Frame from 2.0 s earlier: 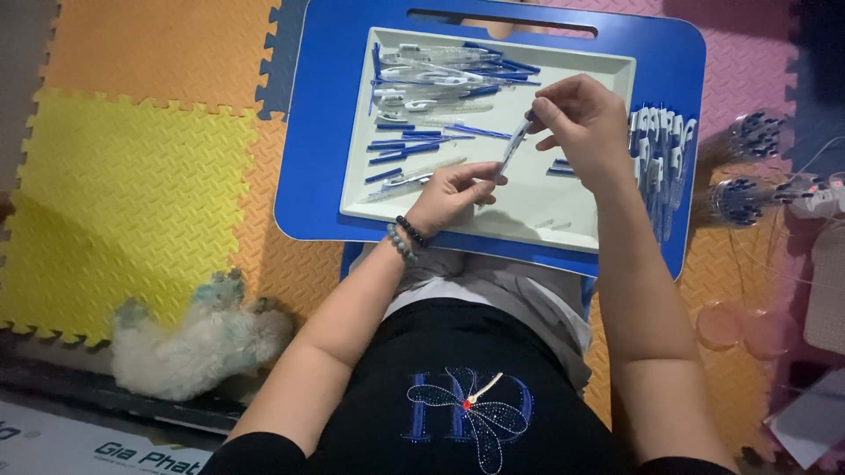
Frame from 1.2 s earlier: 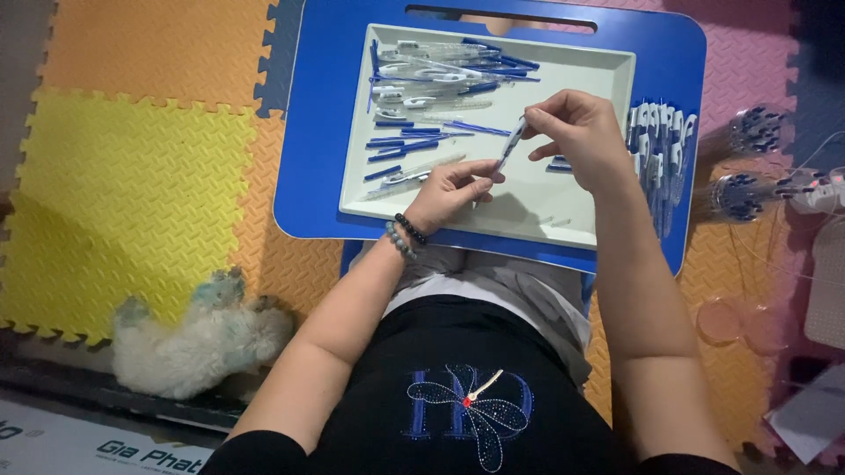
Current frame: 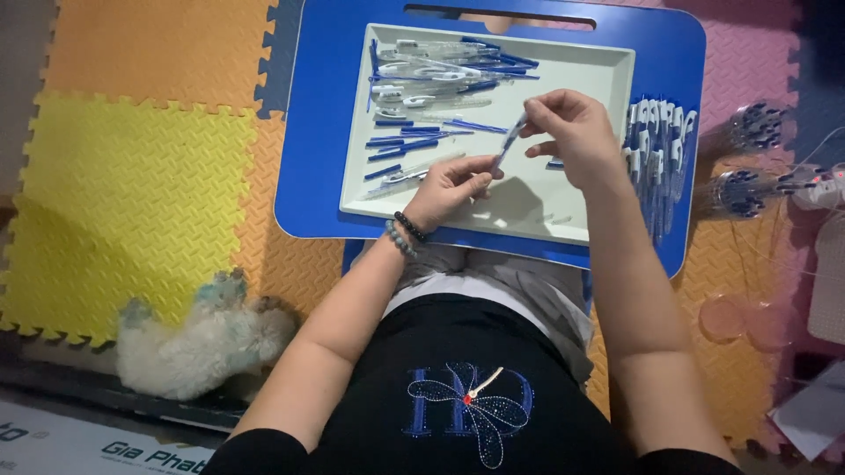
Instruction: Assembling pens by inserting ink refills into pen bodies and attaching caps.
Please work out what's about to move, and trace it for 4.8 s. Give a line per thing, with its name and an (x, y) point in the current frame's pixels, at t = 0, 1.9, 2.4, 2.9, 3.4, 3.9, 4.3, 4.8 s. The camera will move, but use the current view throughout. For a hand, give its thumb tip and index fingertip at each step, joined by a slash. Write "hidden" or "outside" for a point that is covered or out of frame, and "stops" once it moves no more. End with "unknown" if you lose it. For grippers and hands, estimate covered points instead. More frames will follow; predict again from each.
clear pen with white clip: hidden hidden hidden hidden hidden (440, 91) (462, 149) (479, 152)
left hand: (491, 177)/(497, 156) (488, 184)/(497, 166) (490, 182)/(498, 166) (488, 186)/(497, 171) (488, 189)/(496, 181) (482, 180)/(492, 161) (473, 155)/(481, 154) (478, 163)/(481, 141)
right hand: (530, 103)/(530, 110) (654, 447)/outside (587, 364)/(575, 377) (560, 312)/(554, 301) (447, 101)/(444, 100) (461, 115)/(461, 109) (509, 182)/(510, 173) (524, 188)/(521, 181)

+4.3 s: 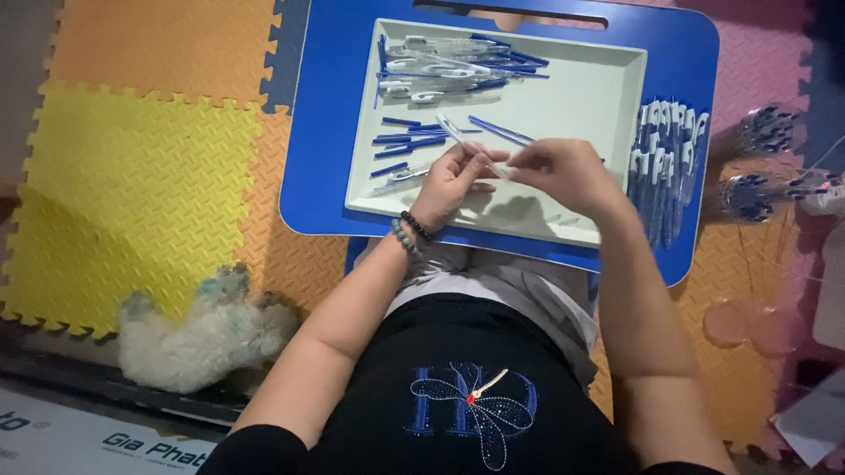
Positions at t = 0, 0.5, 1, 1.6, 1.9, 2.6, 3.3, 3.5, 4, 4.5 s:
clear pen with white clip: (471, 146) (488, 149) (504, 149) (509, 148) stops
blue ink refill: (503, 131) (503, 131) (503, 131) (503, 131) (503, 131) (499, 134) (585, 73) (585, 71) (545, 101) (518, 149)
left hand: (483, 153)/(491, 152) (487, 161)/(491, 139) (497, 178)/(506, 148) stops
right hand: (518, 181)/(519, 172) (533, 187)/(531, 180) (540, 122)/(549, 87) (531, 111)/(532, 97) (526, 113)/(520, 103) (516, 139)/(510, 134) (567, 81)/(626, 26) (566, 77)/(626, 26) (541, 102)/(562, 66) (538, 112)/(538, 110)

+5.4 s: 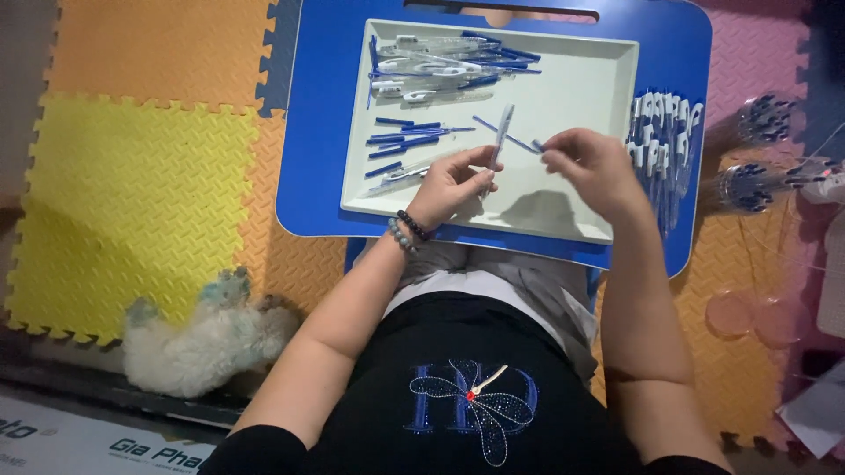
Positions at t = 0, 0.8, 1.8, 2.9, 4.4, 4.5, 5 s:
clear pen with white clip: (498, 145) (501, 146) (508, 151) (510, 149) (511, 155) (511, 154) (515, 149)
blue pen plunger cap: (543, 149) (525, 150) (545, 95) (548, 101) (552, 111) stops
left hand: (491, 174)/(495, 144) (494, 177)/(497, 149) (492, 185)/(502, 160) stops
right hand: (548, 156)/(549, 145) (527, 150)/(531, 121) (544, 92)/(559, 67) (549, 99)/(559, 72) (556, 104)/(562, 83) (554, 103)/(561, 83) (547, 101)/(555, 81)

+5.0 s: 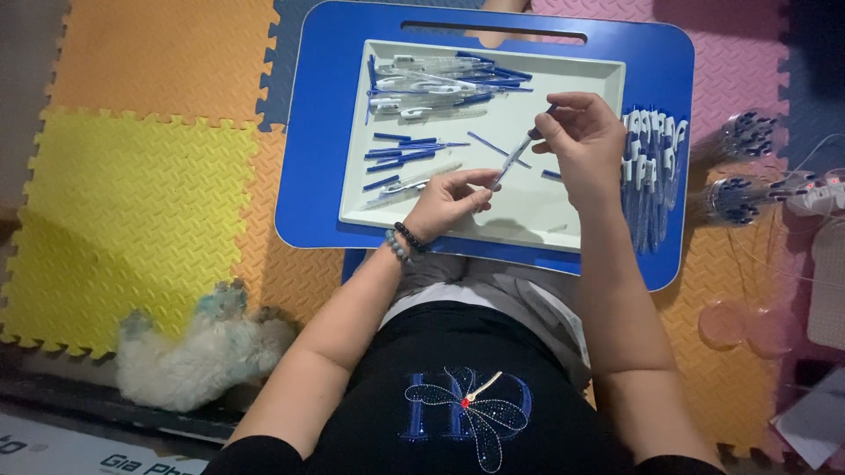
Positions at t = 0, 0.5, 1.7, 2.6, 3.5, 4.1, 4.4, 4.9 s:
clear pen with white clip: (510, 161) (509, 160) (507, 154) (506, 158) (506, 159) (506, 158) (497, 150) (486, 148)
blue pen plunger cap: (541, 123) (537, 125) (526, 128) (526, 134) (526, 134) (527, 131) (515, 116) (498, 105)
left hand: (491, 193)/(496, 170) (490, 192)/(497, 169) (488, 185)/(493, 163) (489, 186)/(493, 165) (487, 186)/(492, 166) (489, 187)/(493, 167) (483, 180)/(486, 158) (477, 175)/(481, 153)
right hand: (540, 115)/(547, 97) (534, 122)/(538, 103) (532, 123)/(531, 117) (535, 125)/(531, 128) (537, 126)/(532, 130) (535, 119)/(531, 127) (536, 119)/(531, 117) (522, 155)/(518, 145)

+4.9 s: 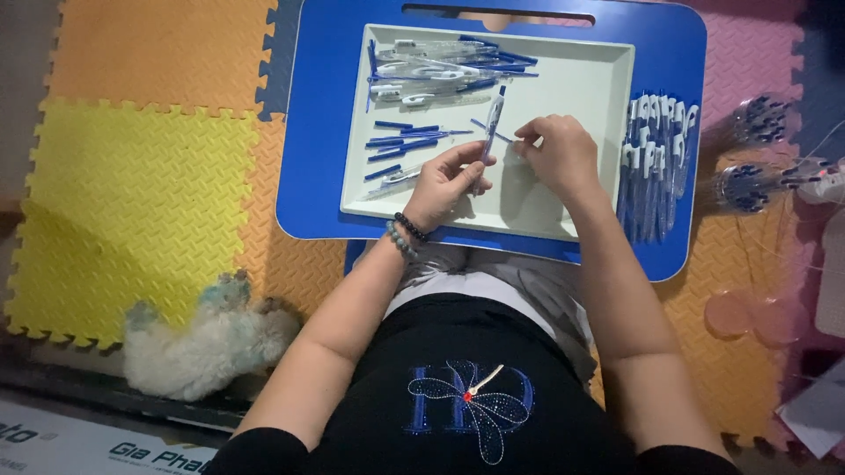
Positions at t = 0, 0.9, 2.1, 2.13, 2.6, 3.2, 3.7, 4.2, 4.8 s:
clear pen with white clip: (490, 137) (686, 77) (666, 70) stops
clear pen with white clip: hidden hidden hidden hidden hidden (435, 73) (474, 151) (485, 164) (496, 159)
small metal spring: (562, 216) (562, 216) (562, 216) (562, 216) (562, 216) (562, 216) (562, 216) (559, 220) (542, 130)
left hand: (481, 165)/(485, 143) (488, 176)/(495, 154) (488, 173)/(496, 160) (489, 174)/(497, 162) (488, 176)/(496, 170) (486, 180)/(495, 170) (449, 138)/(485, 149) (483, 161)/(493, 162) (491, 181)/(496, 152)
right hand: (527, 145)/(523, 134) (676, 61)/(686, 42) (507, 132)/(506, 125) (499, 131)/(497, 125) (461, 131)/(464, 124) (460, 85)/(456, 66) (516, 125)/(505, 119) (564, 225)/(559, 206) (549, 132)/(547, 115)

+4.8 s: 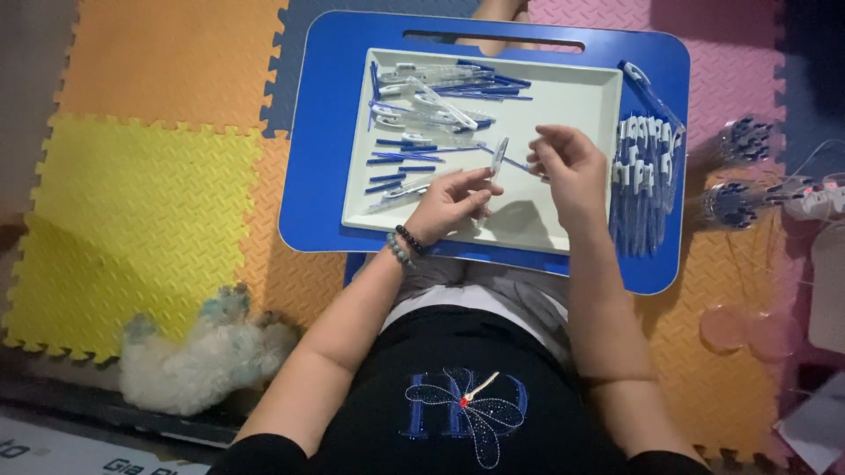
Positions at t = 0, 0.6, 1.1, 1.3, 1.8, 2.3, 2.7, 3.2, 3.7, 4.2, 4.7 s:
clear pen with white clip: (491, 173) (498, 167) (496, 168) (493, 165) (493, 168) (500, 170) (502, 167) (504, 164) (505, 159) (504, 162) (505, 167)
blue ink refill: (514, 161) (514, 161) (514, 161) (514, 161) (549, 141) (565, 92) (555, 84) (543, 94) (515, 144) hidden hidden
blue pen plunger cap: hidden hidden hidden hidden hidden hidden hidden hidden hidden (559, 178) (538, 137)
small metal spring: (535, 145) (511, 132) hidden hidden hidden hidden hidden hidden hidden hidden hidden
right hand: (541, 147)/(540, 131) (514, 132)/(514, 123) (534, 130)/(531, 122) (538, 147)/(537, 141) (544, 133)/(548, 131) (550, 104)/(612, 61) (549, 95)/(597, 48) (542, 102)/(574, 59) (526, 113)/(525, 101) (560, 161)/(561, 153) (530, 127)/(527, 128)

